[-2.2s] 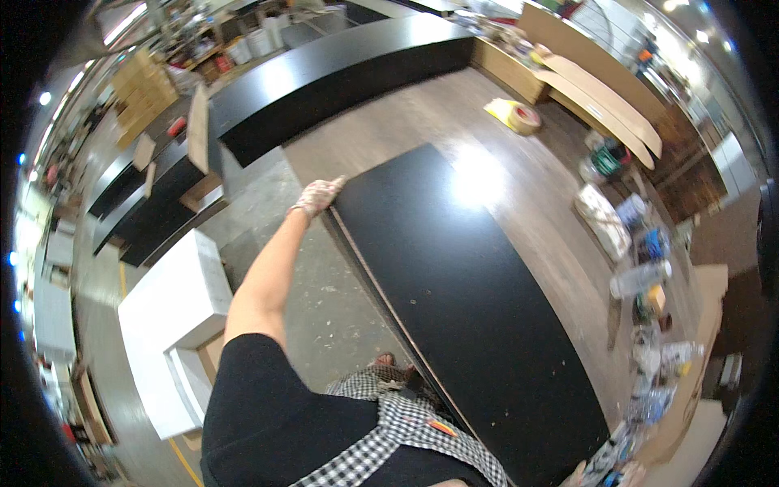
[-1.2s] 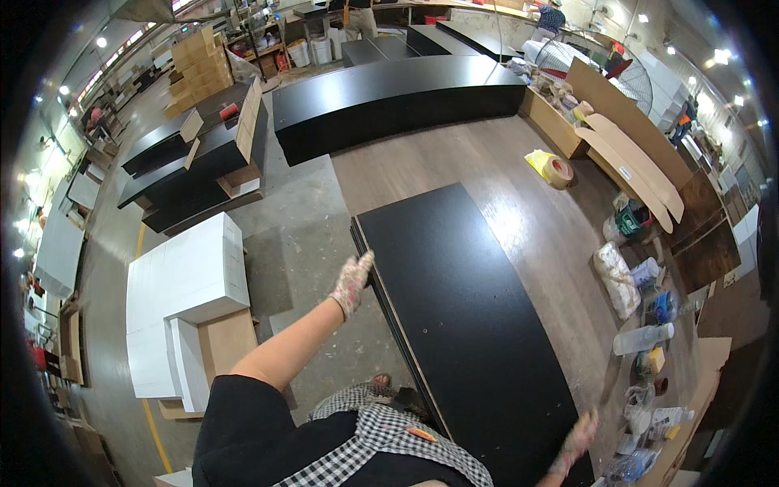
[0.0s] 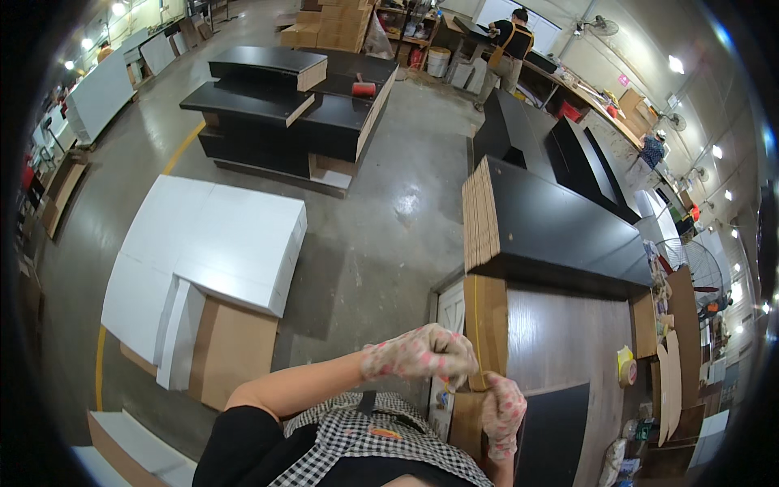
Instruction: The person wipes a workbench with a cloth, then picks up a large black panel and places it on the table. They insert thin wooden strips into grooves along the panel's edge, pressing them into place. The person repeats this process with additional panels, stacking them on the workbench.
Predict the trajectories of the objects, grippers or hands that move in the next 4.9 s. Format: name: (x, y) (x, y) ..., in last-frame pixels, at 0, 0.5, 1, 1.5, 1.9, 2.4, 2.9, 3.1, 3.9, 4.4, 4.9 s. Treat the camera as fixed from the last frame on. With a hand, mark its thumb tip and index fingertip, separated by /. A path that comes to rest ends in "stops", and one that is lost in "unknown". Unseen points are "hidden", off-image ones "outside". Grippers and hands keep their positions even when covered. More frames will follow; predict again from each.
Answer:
bundle of grooved black panels: (246, 101) (246, 101) (246, 101) (246, 101) (246, 101) (241, 100) (238, 79) (242, 72) (249, 64) (251, 81) (242, 68)
left hand: (465, 371)/(456, 378) (317, 144)/(363, 165) (277, 45)/(298, 45) (284, 69)/(292, 75) (238, 119)/(240, 127) (223, 122)/(222, 139) (219, 99)/(213, 112) (225, 90)/(215, 102) (254, 65)/(236, 74) (218, 82)/(219, 83) (200, 94)/(203, 95)
right hand: (491, 391)/(496, 376) (449, 117)/(434, 107) (348, 108)/(343, 111) (338, 104)/(334, 111) (324, 117)/(322, 124) (313, 132)/(311, 150) (304, 122)/(301, 140) (308, 112)/(302, 128) (341, 92)/(335, 99) (331, 79)/(330, 84) (343, 88)/(342, 92)

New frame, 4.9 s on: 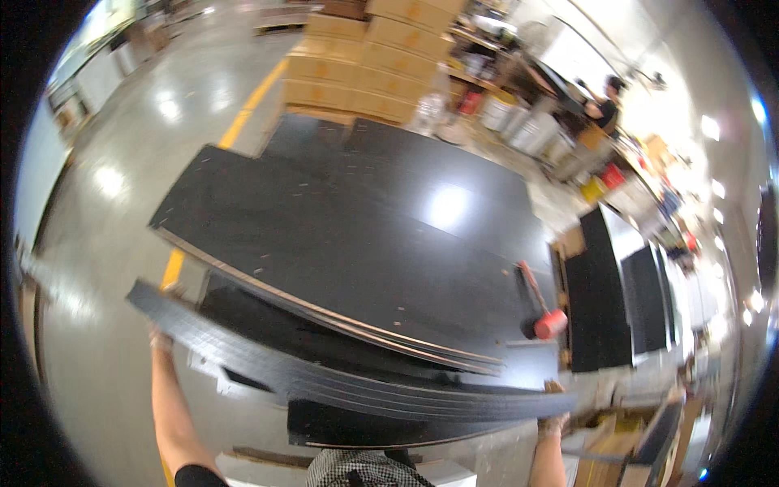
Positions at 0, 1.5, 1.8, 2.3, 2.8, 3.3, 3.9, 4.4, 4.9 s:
bundle of grooved black panels: (347, 390) (564, 451) (578, 468) (572, 486) outside outside outside hidden hidden
left hand: (165, 295)/(172, 289) (509, 247)/(476, 248) (584, 333)/(568, 322) (609, 406)/(594, 396) outside/(580, 478) outside unknown
right hand: (567, 391)/(555, 383) outside outside unknown

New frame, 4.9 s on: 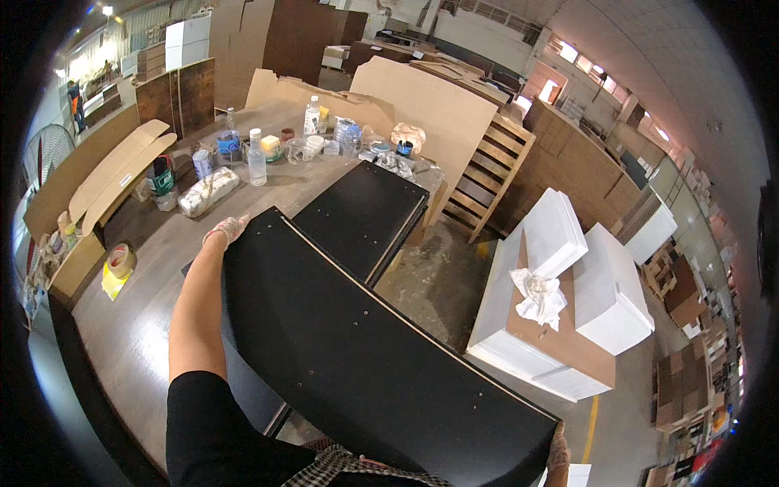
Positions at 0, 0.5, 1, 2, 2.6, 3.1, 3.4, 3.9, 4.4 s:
bundle of grooved black panels: (365, 353) (354, 339) (365, 354) (332, 438) (256, 351) (242, 318) (261, 292) (299, 258) (295, 298)
left hand: (246, 216)/(235, 223) (240, 204)/(225, 197) (281, 381)/(251, 365) outside outside/(216, 479) (159, 472)/(165, 466) (156, 458)/(164, 456) (157, 404)/(167, 406) (157, 407)/(156, 414)

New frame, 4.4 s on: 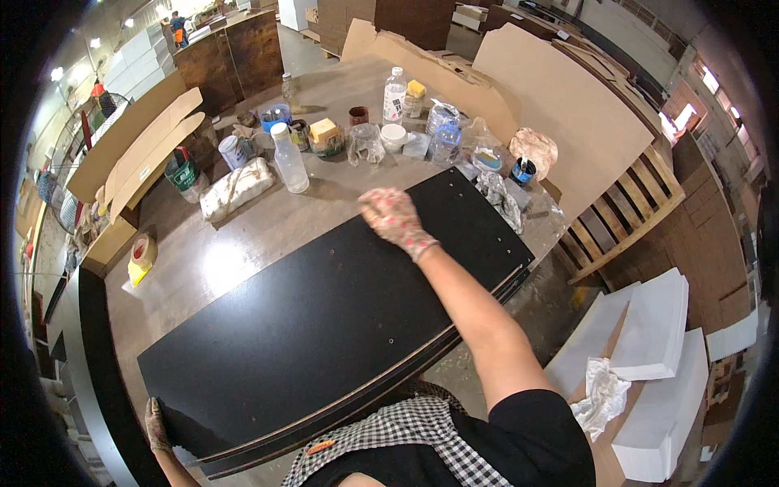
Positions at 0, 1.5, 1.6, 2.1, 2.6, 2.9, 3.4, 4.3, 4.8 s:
bundle of grooved black panels: (329, 319) (391, 284) (392, 286) (382, 281) (394, 268) (390, 271) (385, 260) (392, 277) (392, 277)
small scraper blade: hidden hidden hidden hidden hidden hidden hidden (526, 240) (512, 260)
left hand: (152, 398)/(153, 395) (331, 222)/(319, 233) (329, 220)/(316, 232) (323, 216)/(306, 224) (371, 219)/(354, 208) (474, 300)/(453, 257) (464, 296)/(454, 257) (455, 262)/(440, 242) (413, 203)/(400, 181)
right hand: (366, 208)/(368, 202) (517, 268)/(517, 253) (515, 267)/(517, 255) (508, 273)/(511, 255) (511, 267)/(512, 247) (511, 268)/(512, 248) (521, 252)/(518, 243) (535, 244)/(528, 238) (522, 266)/(518, 256)

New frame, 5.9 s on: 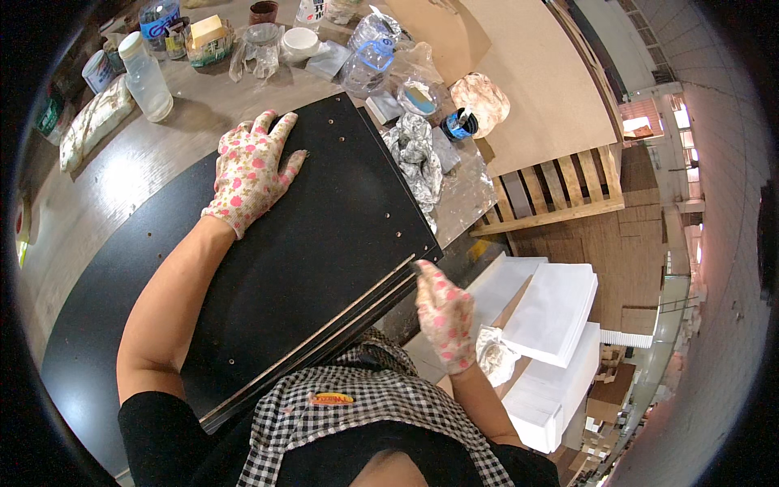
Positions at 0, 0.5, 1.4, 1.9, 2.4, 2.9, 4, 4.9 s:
small scraper blade: (415, 264) (411, 241) (392, 244) (401, 237) (413, 180) (416, 225) (410, 249) (412, 247)
left hand: (298, 152)/(288, 116) (294, 153)/(290, 117) (280, 181)/(260, 156) (281, 182)/(261, 158) (386, 289)/(378, 262) (355, 271)/(326, 245) (355, 257)/(319, 232) (356, 257)/(320, 233)
right hand: (420, 281)/(421, 262) (435, 246)/(416, 234) (407, 229)/(391, 239) (415, 225)/(403, 234) (425, 180)/(413, 179) (427, 216)/(419, 217) (425, 232)/(408, 245) (433, 233)/(412, 241)

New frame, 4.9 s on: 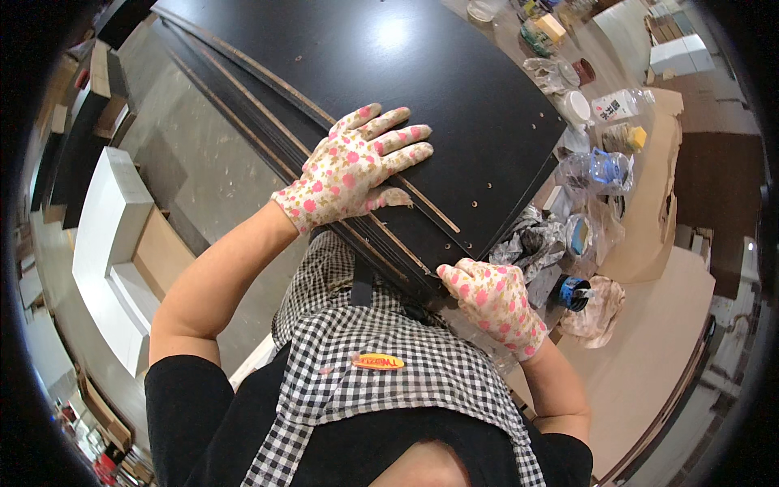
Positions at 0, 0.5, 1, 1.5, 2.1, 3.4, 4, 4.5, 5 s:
bundle of grooved black panels: (377, 91) (372, 105) (396, 135) (398, 142) (399, 148) (400, 141) (387, 136) (382, 154) (385, 157)
small scraper blade: (436, 275) (448, 316) (452, 319) (452, 325) (450, 329) (484, 311) hidden hidden hidden
left hand: (407, 203)/(425, 148) (423, 248)/(464, 230) (431, 259)/(470, 252) (424, 264)/(465, 262) (426, 266)/(466, 265) (376, 298)/(446, 270) (388, 289)/(428, 281) (405, 299)/(441, 289) (407, 295)/(443, 289)
right hand: (461, 297)/(445, 271) (452, 329)/(457, 318) (440, 333)/(461, 323) (442, 336)/(461, 327) (441, 342)/(455, 333) (478, 321)/(486, 307) (464, 312)/(483, 296) stops

